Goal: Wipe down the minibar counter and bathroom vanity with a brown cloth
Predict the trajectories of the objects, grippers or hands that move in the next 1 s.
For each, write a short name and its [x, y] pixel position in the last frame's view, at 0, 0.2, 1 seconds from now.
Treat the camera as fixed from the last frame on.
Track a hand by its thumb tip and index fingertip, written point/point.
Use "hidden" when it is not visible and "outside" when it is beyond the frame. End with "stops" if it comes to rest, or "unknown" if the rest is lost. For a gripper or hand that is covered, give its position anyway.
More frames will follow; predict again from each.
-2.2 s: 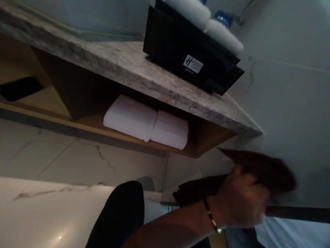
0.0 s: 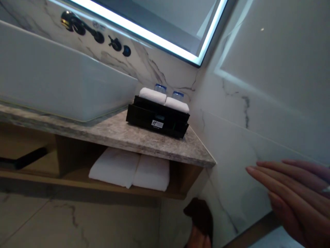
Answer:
brown cloth: hidden [250, 151] [227, 102]
right hand: [271, 196]/[255, 176] [276, 189]/[252, 173] unknown

